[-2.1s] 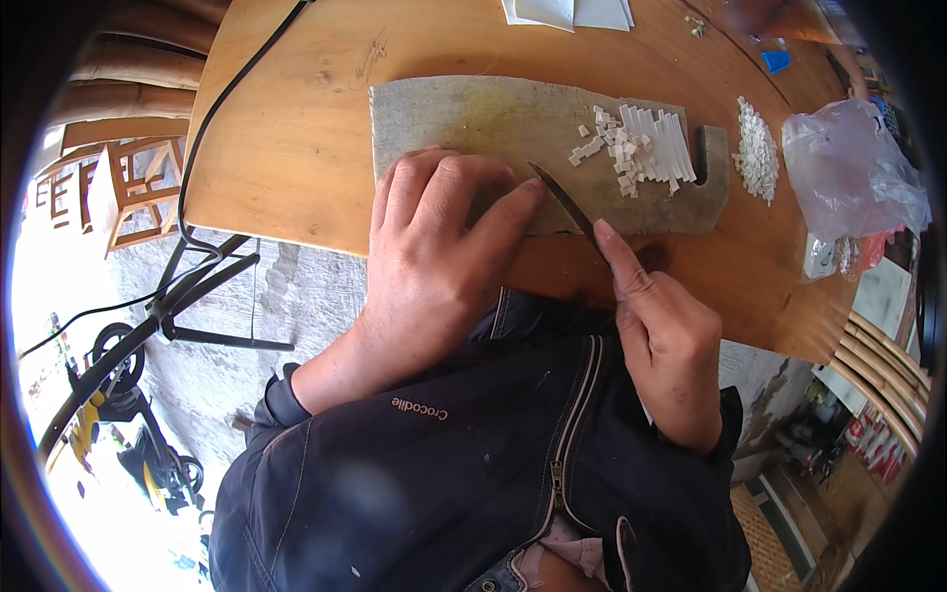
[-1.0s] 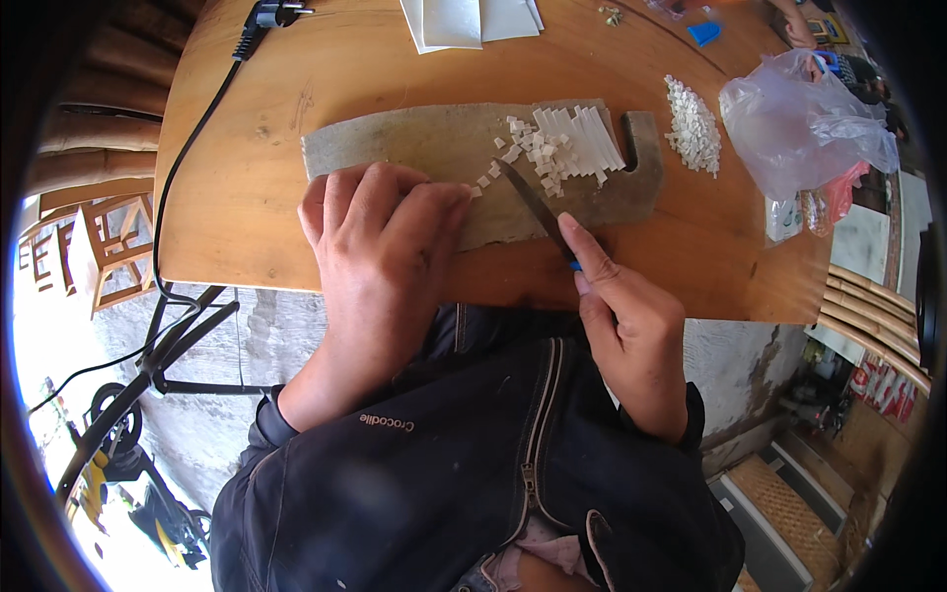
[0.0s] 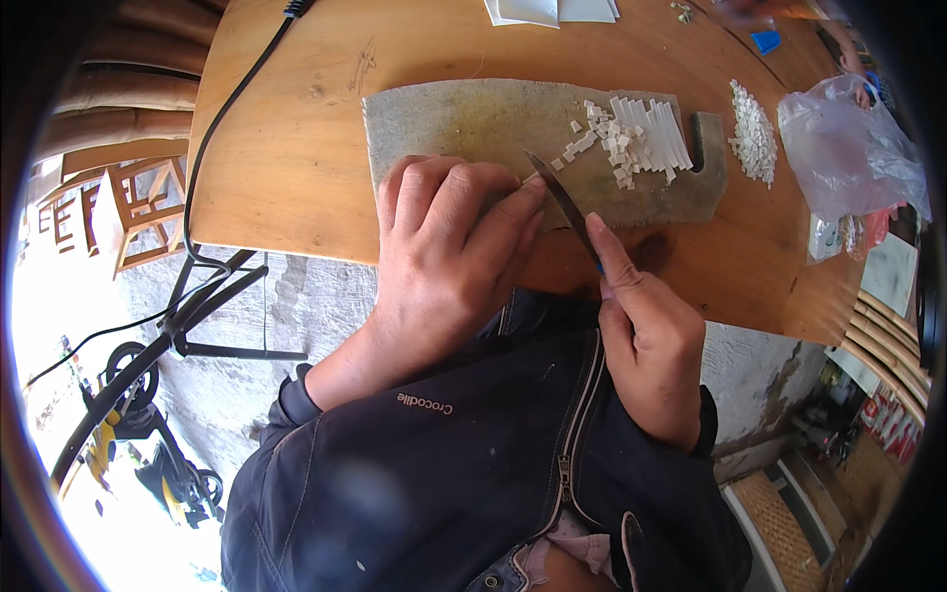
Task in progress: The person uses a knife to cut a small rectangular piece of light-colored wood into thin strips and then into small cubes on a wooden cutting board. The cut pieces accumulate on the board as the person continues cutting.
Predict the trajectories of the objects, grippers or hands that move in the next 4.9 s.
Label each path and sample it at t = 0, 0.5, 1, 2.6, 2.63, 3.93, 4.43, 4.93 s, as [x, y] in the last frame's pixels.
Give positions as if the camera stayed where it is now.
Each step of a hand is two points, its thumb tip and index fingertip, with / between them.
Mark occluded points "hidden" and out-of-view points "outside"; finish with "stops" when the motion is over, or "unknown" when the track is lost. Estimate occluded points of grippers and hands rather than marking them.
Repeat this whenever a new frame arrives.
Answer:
knife with blue handle: [576, 219] [589, 218] [575, 220] [699, 209] [700, 211] [572, 202] [646, 182] [642, 196]
thin pale wood strip: hidden hidden hidden hidden hidden [565, 54] [546, 166] [557, 175]
left hand: [512, 215]/[535, 184] [507, 218]/[530, 187] [506, 219]/[532, 188] [626, 154]/[625, 85] [629, 152]/[625, 82] [524, 33]/[510, 17] [509, 158]/[501, 146] [552, 184]/[540, 165]
right hand: [605, 300]/[594, 214] [615, 291]/[605, 205] [621, 297]/[590, 219] [701, 261]/[716, 202] [704, 261]/[720, 203] [596, 282]/[603, 202] [659, 234]/[664, 167] [659, 254]/[662, 187]

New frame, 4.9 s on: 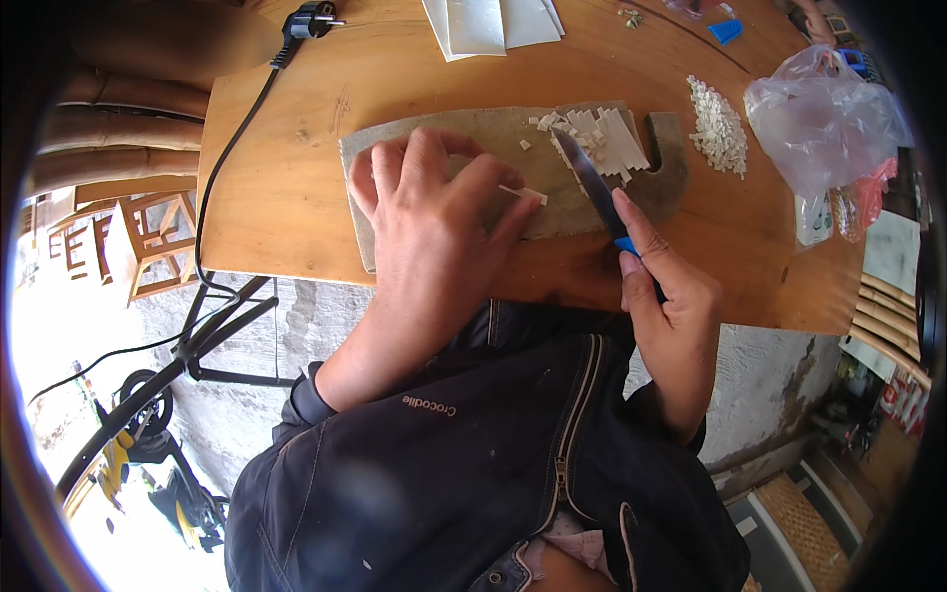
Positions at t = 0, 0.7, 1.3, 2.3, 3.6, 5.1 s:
knife with blue handle: [604, 203] [596, 211] [578, 214] [574, 216] [570, 220] [563, 231]
thin pale wood strip: [521, 192] [522, 176] hidden [503, 198] stops
left hand: [517, 201]/[502, 184] [510, 205]/[520, 179] [509, 219]/[527, 186] [504, 227]/[526, 184] [499, 225]/[519, 193] [500, 239]/[513, 195]
right hand: [629, 257]/[620, 191] [629, 265]/[608, 202] [626, 282]/[585, 212] [631, 289]/[582, 217] [618, 282]/[580, 215] [604, 304]/[573, 222]

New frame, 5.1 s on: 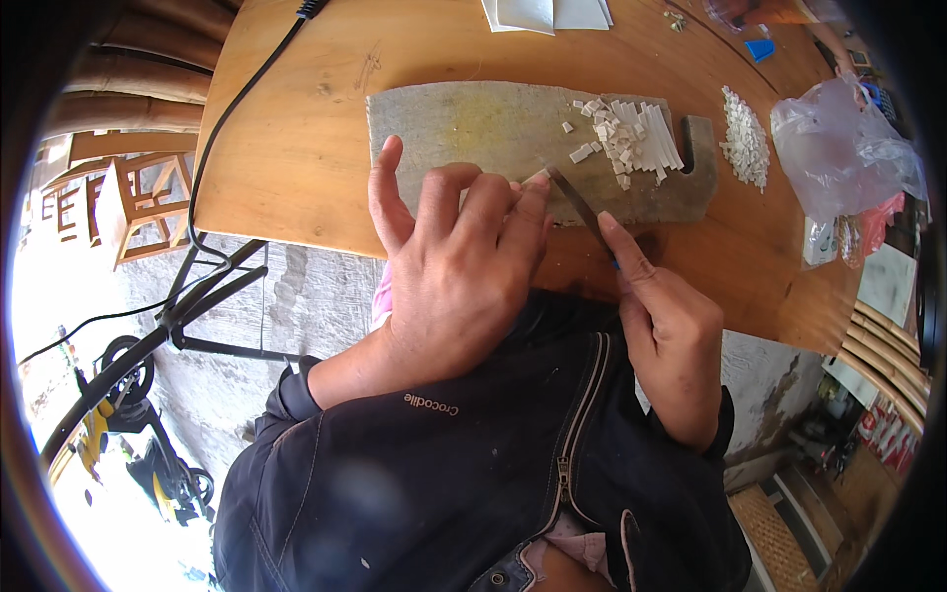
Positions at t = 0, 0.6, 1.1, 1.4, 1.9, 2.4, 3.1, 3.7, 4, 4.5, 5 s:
knife with blue handle: [590, 221] [592, 211] [574, 214] [585, 214] [568, 217] [566, 227] [562, 227] [563, 228] [589, 202] [687, 194] [707, 211]
thin pale wood strip: [533, 179] [531, 181] [528, 182] [529, 183] [523, 185] hidden hidden [516, 190] hidden hidden hidden
left hand: [524, 222]/[546, 178] [519, 222]/[539, 185] [522, 223]/[541, 188] [514, 235]/[519, 200] [516, 231]/[518, 201] unknown
right hand: [621, 300]/[606, 213] [619, 293]/[602, 208] [611, 301]/[588, 219] [619, 287]/[599, 209] [613, 301]/[582, 220] [603, 304]/[579, 221] [602, 299]/[574, 223] [601, 296]/[585, 218] [616, 263]/[602, 190] [693, 245]/[702, 187] [703, 254]/[716, 207]

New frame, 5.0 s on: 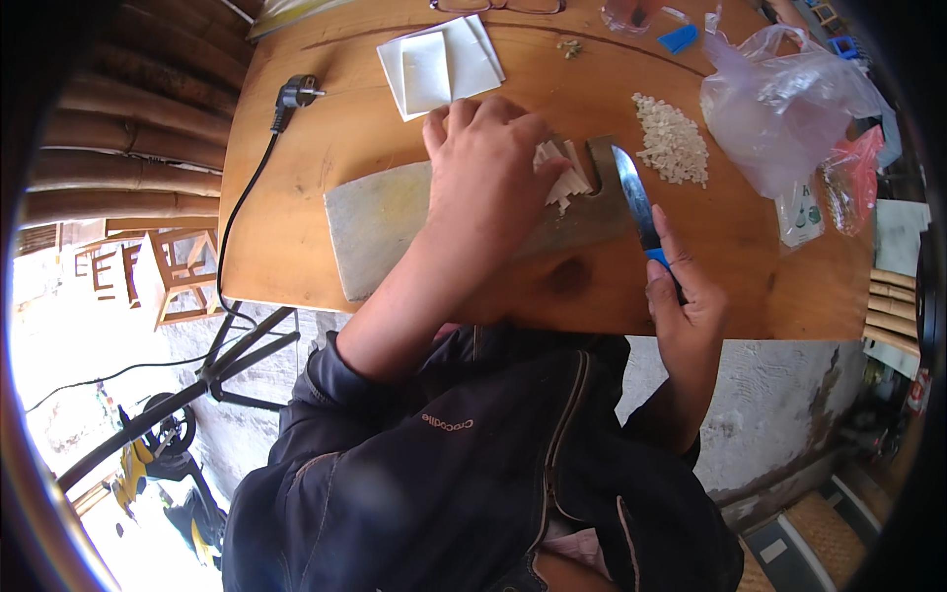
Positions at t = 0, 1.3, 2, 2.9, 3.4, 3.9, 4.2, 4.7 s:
knife with blue handle: [645, 223] [622, 218] [630, 223] [561, 228] [545, 243] stops
thin pale wood strip: hidden [477, 196] [471, 211] [473, 220] [474, 226] stops
left hand: [555, 163]/[542, 137] [441, 216]/[449, 207] [464, 243]/[459, 224] [489, 238]/[491, 207] [483, 245]/[491, 213] [474, 257]/[480, 216] stops
right hand: [651, 267]/[652, 217] [624, 265]/[630, 210] [633, 267]/[638, 213] [595, 285]/[569, 220] [592, 301]/[548, 234] stops

